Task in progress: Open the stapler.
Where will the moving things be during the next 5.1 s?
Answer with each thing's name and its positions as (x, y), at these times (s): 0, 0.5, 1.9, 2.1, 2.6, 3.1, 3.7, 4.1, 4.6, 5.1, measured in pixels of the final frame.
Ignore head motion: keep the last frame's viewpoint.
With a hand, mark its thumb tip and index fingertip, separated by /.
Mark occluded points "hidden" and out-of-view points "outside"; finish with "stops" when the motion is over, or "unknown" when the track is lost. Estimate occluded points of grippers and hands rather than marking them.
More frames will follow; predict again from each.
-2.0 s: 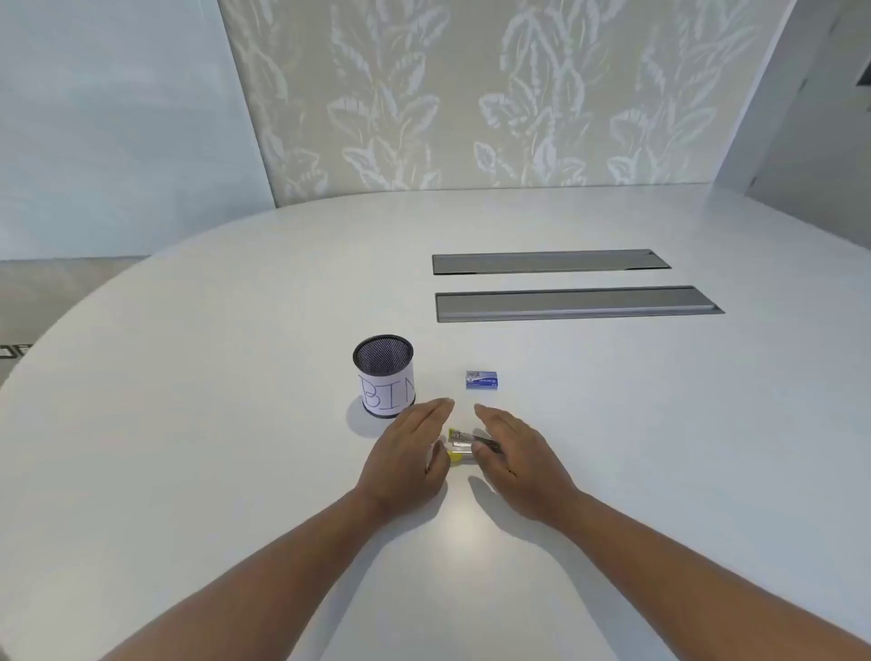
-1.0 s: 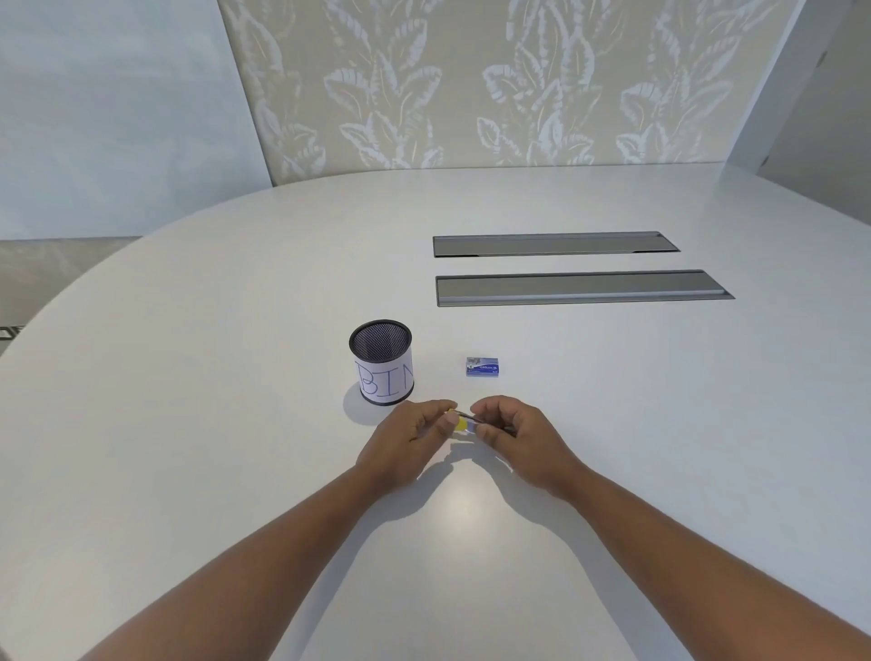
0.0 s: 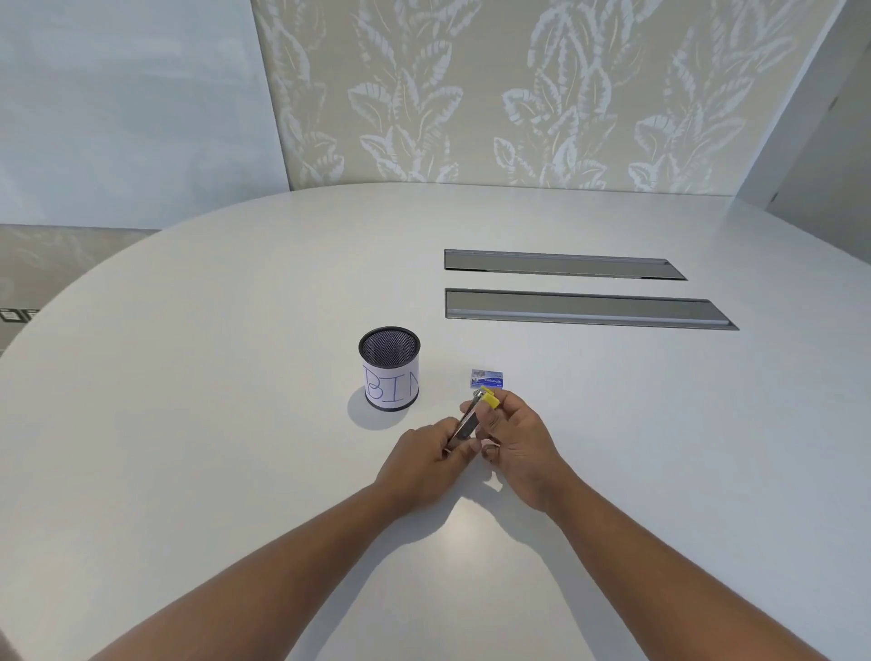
metal stapler with yellow tips: (471, 420) (481, 425) (481, 426) (479, 424) (478, 422) (467, 441) stops
left hand: (475, 441)/(462, 455) (479, 452)/(451, 461) (481, 450)/(456, 465) (481, 445)/(454, 468) (442, 408)/(451, 416) (448, 430)/(430, 453) stops
right hand: (475, 404)/(469, 400) (499, 401)/(476, 410) (498, 406)/(473, 412) (490, 409)/(468, 408) (452, 430)/(456, 411) (446, 452)/(465, 439) (448, 449)/(478, 452) (450, 448)/(461, 426) (454, 444)/(464, 436) (454, 443)/(463, 437)

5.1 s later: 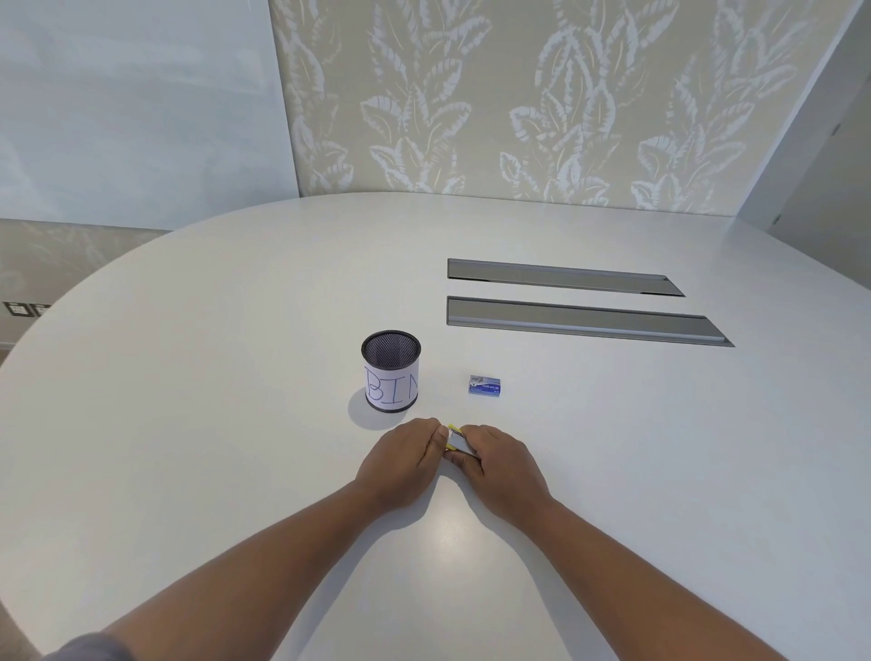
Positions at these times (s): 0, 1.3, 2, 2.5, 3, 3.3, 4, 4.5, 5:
metal stapler with yellow tips: (460, 443) (460, 442) (461, 443) (473, 435) (472, 442) (472, 441) (481, 437) (473, 442) (469, 444)
left hand: (440, 429)/(430, 454) (438, 428)/(431, 453) (439, 427)/(430, 453) (441, 429)/(451, 407) (448, 432)/(449, 439) (448, 430)/(449, 438) (449, 433)/(455, 427) (447, 423)/(443, 445) (454, 419)/(448, 449)
right hand: (451, 444)/(459, 440) (451, 443)/(459, 433) (452, 444)/(460, 431) (450, 442)/(459, 421) (452, 440)/(464, 457) (453, 438)/(459, 453) (481, 403)/(462, 423) (472, 413)/(461, 433) (466, 413)/(481, 440)

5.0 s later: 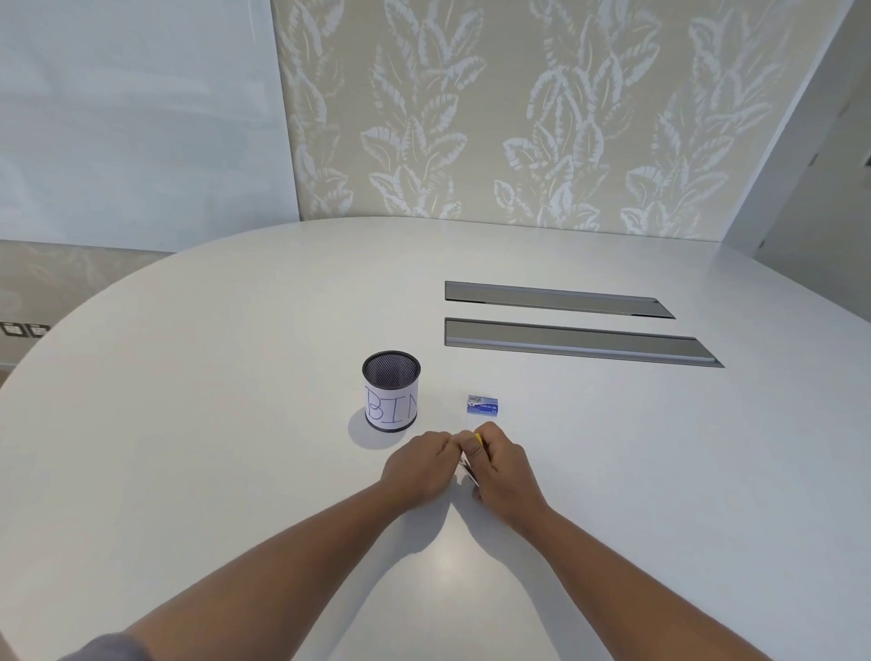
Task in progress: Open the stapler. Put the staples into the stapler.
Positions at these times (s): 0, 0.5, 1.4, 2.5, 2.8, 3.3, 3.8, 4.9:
metal stapler with yellow tips: (468, 463) (477, 471) (485, 470) (476, 480) (473, 496) (478, 495) stops
left hand: (453, 438)/(448, 468) (446, 439)/(437, 466) (438, 426)/(435, 455) (431, 444)/(446, 440) (458, 448)/(456, 439) (451, 455)/(462, 435) (448, 458)/(466, 454) (455, 447)/(464, 448)
right hand: (465, 432)/(480, 459) (493, 424)/(498, 452) (492, 470)/(493, 471) (492, 495)/(477, 484) (461, 507)/(480, 495) (463, 474)/(459, 455) (463, 471)/(475, 469) (469, 485)/(484, 483)

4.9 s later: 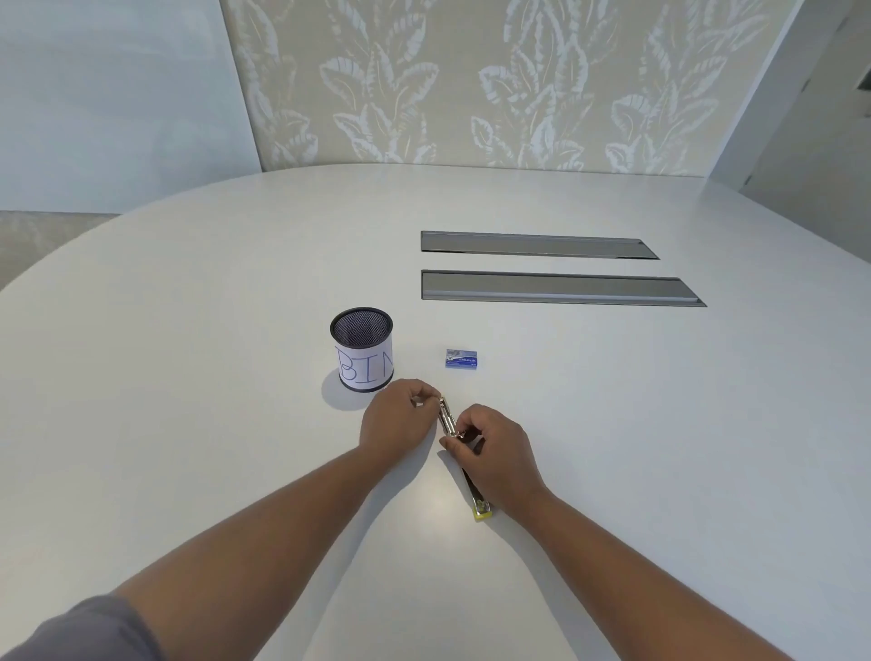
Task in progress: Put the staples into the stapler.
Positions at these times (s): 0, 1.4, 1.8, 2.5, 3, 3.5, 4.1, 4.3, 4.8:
left hand: (433, 403)/(442, 404) (445, 416)/(435, 401) (446, 416)/(427, 399) (431, 399)/(435, 397) (444, 414)/(435, 399) (443, 413)/(432, 398) (447, 422)/(423, 389) (444, 410)/(441, 399) (450, 423)/(449, 414)

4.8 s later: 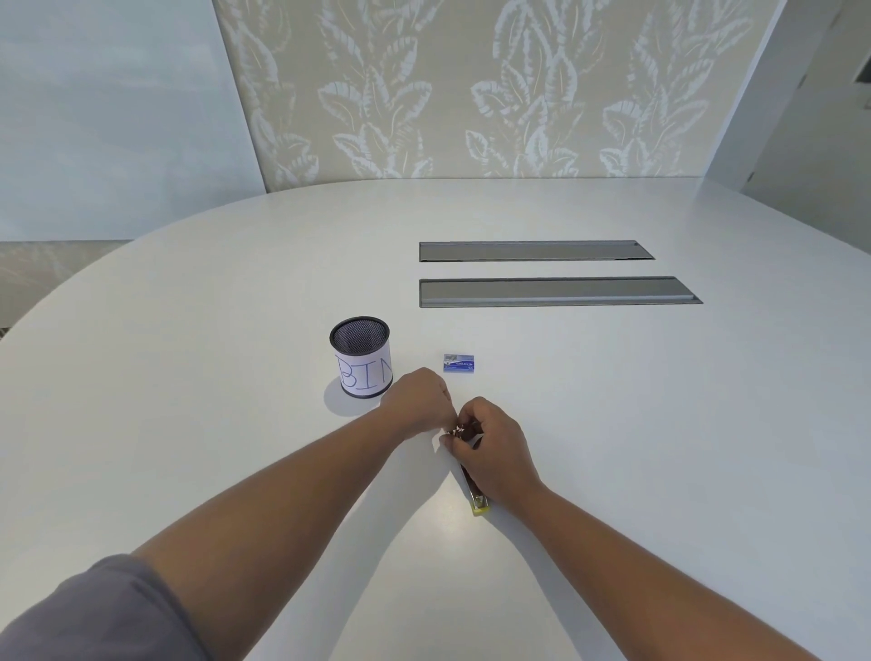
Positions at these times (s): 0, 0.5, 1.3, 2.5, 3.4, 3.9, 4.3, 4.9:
left hand: (447, 424)/(446, 416) (447, 422)/(440, 407) (453, 421)/(441, 412) (351, 332)/(369, 335) (450, 367)/(460, 362) (456, 365)/(452, 344) (463, 370)/(459, 356) (453, 373)/(450, 361)
right hand: (447, 440)/(463, 431) (447, 437)/(466, 429) (446, 436)/(467, 431) (447, 440)/(466, 432) (444, 440)/(459, 429) (479, 379)/(479, 360) (471, 370)/(473, 347) (473, 375)/(473, 359)

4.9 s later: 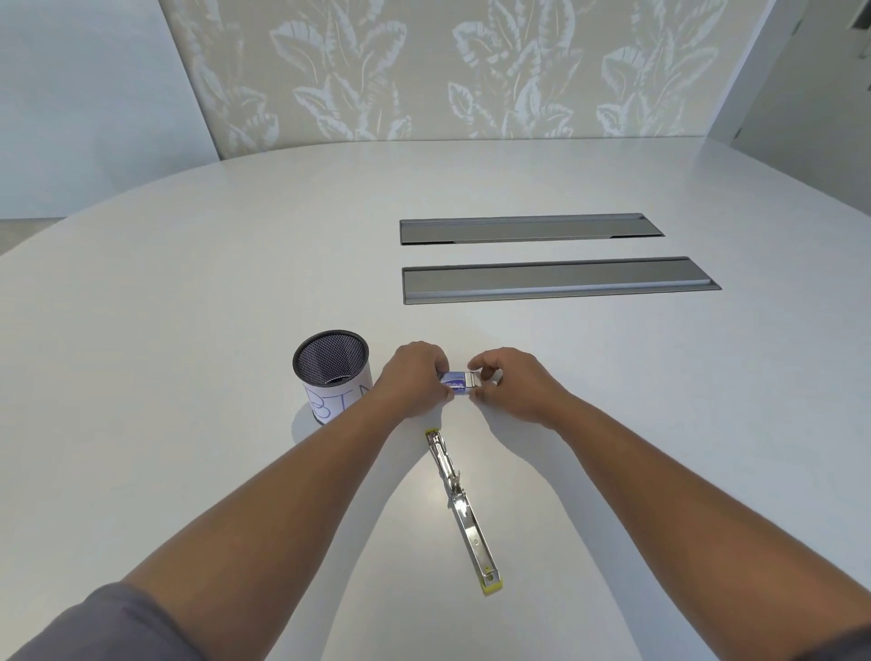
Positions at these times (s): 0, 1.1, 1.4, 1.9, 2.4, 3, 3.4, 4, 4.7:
left hand: (448, 391)/(444, 376) (449, 393)/(444, 377) (449, 393)/(444, 375) (451, 394)/(444, 375) (451, 394)/(443, 375) (448, 393)/(445, 378) (448, 393)/(446, 376) (452, 390)/(449, 371) (428, 402)/(434, 358)
right hand: (472, 392)/(470, 372) (476, 378)/(477, 375) (476, 381)/(478, 381) (486, 408)/(494, 403) (484, 387)/(482, 377) (486, 390)/(479, 390) (474, 394)/(463, 386) (469, 390)/(469, 376) (485, 421)/(474, 402)

